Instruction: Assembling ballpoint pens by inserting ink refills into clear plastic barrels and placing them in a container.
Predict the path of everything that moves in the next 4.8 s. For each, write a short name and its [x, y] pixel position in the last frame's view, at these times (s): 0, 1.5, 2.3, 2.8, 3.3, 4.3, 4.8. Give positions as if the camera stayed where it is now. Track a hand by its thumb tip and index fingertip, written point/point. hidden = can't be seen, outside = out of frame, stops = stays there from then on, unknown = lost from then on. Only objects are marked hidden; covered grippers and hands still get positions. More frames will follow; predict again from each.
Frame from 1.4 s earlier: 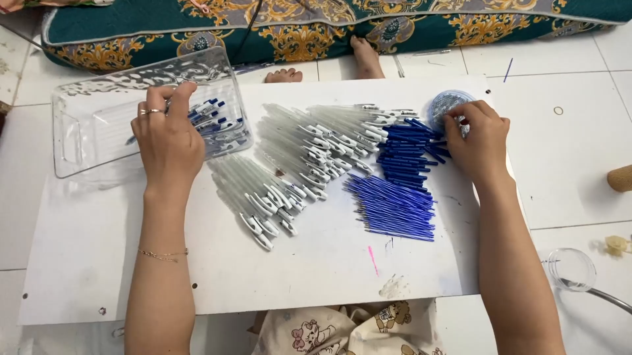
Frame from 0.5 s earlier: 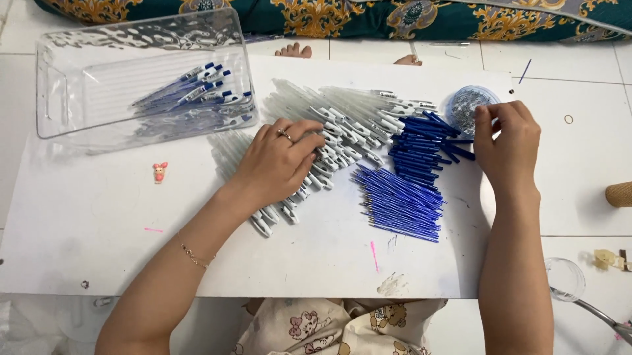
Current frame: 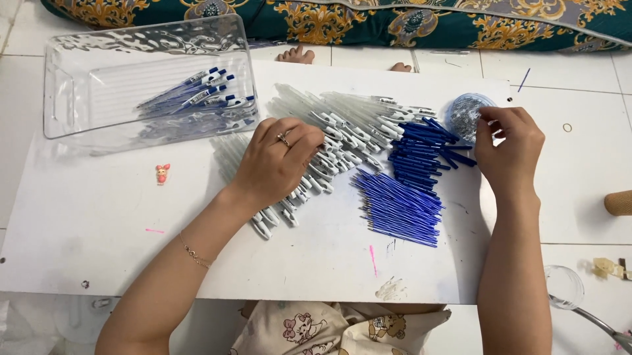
clear pen barrel with white clip: [301, 150] [325, 168] [322, 170] [324, 172] [324, 174] [318, 169] [318, 171]
left hand: [312, 144]/[321, 138] [343, 170]/[341, 164] [339, 165]/[344, 163] [340, 166]/[346, 168] [344, 172]/[345, 172] [330, 162]/[337, 150] [334, 166]/[339, 152]
right hand: [482, 125]/[480, 112] [374, 175]/[366, 158] [400, 172]/[398, 174] [408, 169]/[406, 172] [401, 174]/[400, 180] [423, 190]/[421, 180] [419, 182]/[420, 177]

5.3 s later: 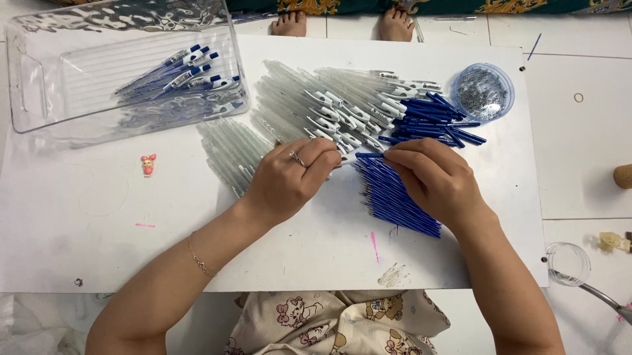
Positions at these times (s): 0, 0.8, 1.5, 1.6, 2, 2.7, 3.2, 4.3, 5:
clear pen barrel with white clip: [318, 161] [318, 169] [266, 118] [184, 69] [178, 79] hidden hidden hidden hidden
dark blue pen plunger: [373, 156] [374, 166] [272, 79] [256, 65] hidden hidden hidden hidden hidden
clear pen barrel with white clip: hidden hidden hidden hidden hidden hidden [302, 148] [313, 154] [317, 156]
left hand: [339, 154]/[335, 155] [340, 153]/[326, 175] [261, 97]/[266, 87] [226, 55]/[237, 48] [202, 69]/[220, 47] [299, 143]/[313, 136] [313, 143]/[327, 136] [343, 158]/[336, 150] [334, 154]/[336, 143]
right hand: [391, 154]/[387, 155] [398, 164]/[392, 174] [377, 169]/[388, 125] [411, 145]/[411, 140] [420, 176]/[420, 164] [481, 110]/[481, 96] [495, 95]/[494, 88] [378, 163]/[371, 138] [401, 188]/[398, 176]

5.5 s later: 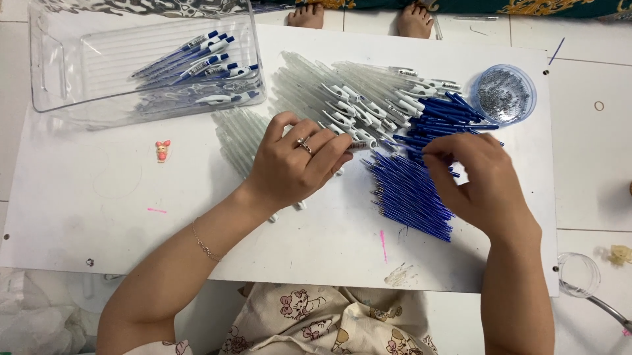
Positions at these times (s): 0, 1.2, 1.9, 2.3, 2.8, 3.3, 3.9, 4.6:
clear pen barrel with white clip: [331, 146] [336, 158] [333, 150] [335, 152] [339, 158] [338, 157] [342, 166] [289, 92]
thin blue ink refill: [413, 150] [401, 156] [379, 147] [382, 149] hidden hidden hidden hidden
dark blue pen plunger: hidden hidden [449, 142] [453, 134] [403, 153] [399, 157] [393, 166] hidden
left hand: [351, 145]/[346, 135] [355, 155]/[357, 145] [352, 147]/[350, 138] [354, 150]/[353, 140] [349, 148]/[353, 147] [349, 146]/[351, 147] [356, 154]/[356, 155] [309, 93]/[310, 74]
right hand: [433, 161]/[430, 156] [430, 147]/[419, 156] [451, 150]/[452, 134] [452, 133]/[455, 123] [422, 153]/[420, 149] [420, 156]/[420, 157] [409, 168]/[401, 168] [404, 166]/[428, 114]

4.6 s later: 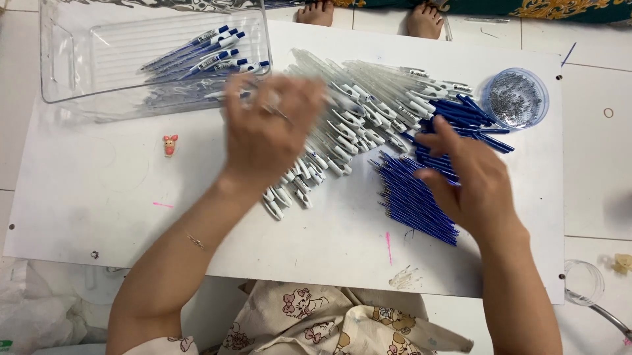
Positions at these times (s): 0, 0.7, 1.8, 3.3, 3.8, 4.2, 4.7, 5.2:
clear pen barrel with white clip: [301, 91] [142, 58] stops
clear pen barrel with white clip: hidden hidden [325, 149] [337, 151] stops
thin blue ink refill: hidden hidden hidden [402, 181] [403, 171] [408, 160] [409, 161] [416, 151]
left hand: [319, 93]/[322, 74] [315, 136]/[319, 129] [338, 147]/[344, 144] [346, 152]/[360, 142] [347, 153]/[361, 145] [347, 152]/[360, 145] [349, 152]/[361, 149] [355, 150]/[363, 140]
right hand: [411, 169]/[438, 118] [464, 137]/[466, 121] [510, 113]/[509, 99] [408, 196]/[406, 176] [418, 181]/[411, 170] [437, 167]/[430, 162] [438, 164]/[433, 162] [457, 152]/[442, 128]

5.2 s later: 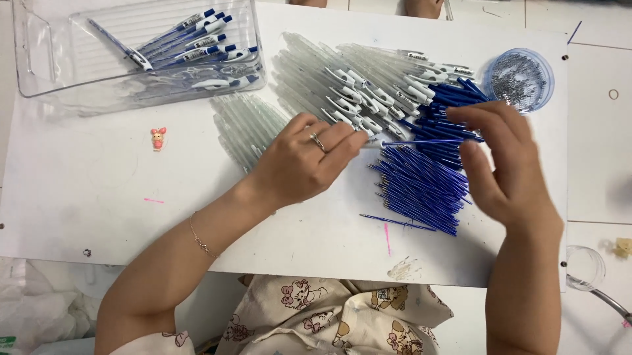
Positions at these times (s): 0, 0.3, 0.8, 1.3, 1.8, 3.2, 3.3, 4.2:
clear pen barrel with white clip: [338, 144] [340, 143] [341, 144] [339, 145] [348, 162] hidden hidden hidden
dark blue pen plunger: hidden [428, 133] [424, 130] [406, 146] [395, 161] hidden hidden hidden
thin blue ink refill: hidden hidden hidden hidden hidden [405, 170] [424, 158] [553, 78]
left hand: [355, 141]/[363, 131] [352, 140]/[362, 130] [352, 142]/[363, 129] [351, 142]/[362, 131] [369, 159]/[365, 159] [314, 146]/[326, 137] [311, 146]/[333, 136] [345, 143]/[350, 138]
right hand: [465, 142]/[449, 116] [437, 141]/[438, 131] [443, 136]/[445, 133] [438, 147]/[437, 152] [397, 157]/[394, 159] [416, 177]/[410, 167] [428, 162]/[423, 151] [528, 91]/[531, 82]

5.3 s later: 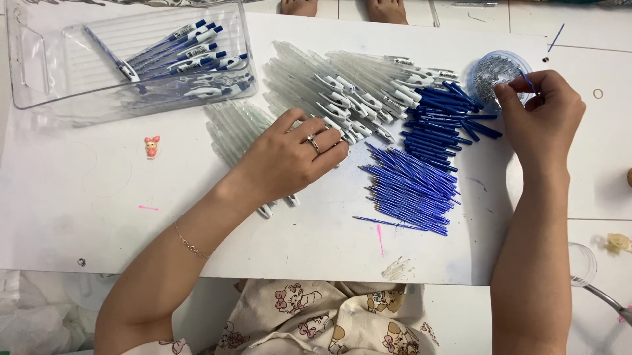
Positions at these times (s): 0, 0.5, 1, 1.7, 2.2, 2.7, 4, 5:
clear pen barrel with white clip: [318, 150] [318, 149] [321, 151] [331, 158] [328, 162] [325, 164] [333, 163] [336, 169]
thin blue ink refill: [528, 83] [521, 85] [525, 87] [384, 185] [521, 134] [505, 141] [390, 196] [489, 157]
small metal spring: hidden hidden hidden [363, 154] hidden hidden [359, 192] [359, 192]
left hand: [335, 147]/[338, 145] [334, 147]/[339, 146] [338, 151]/[342, 149] [354, 162]/[348, 160] [347, 155]/[337, 155] [346, 160]/[337, 157] [355, 158]/[358, 155] [362, 165]/[364, 159]
right hand: [502, 90]/[514, 89] [491, 93]/[502, 83] [506, 83]/[513, 87] [375, 160]/[363, 155] [522, 153]/[513, 135] [500, 159]/[505, 144] [384, 164]/[371, 166] [484, 156]/[428, 176]

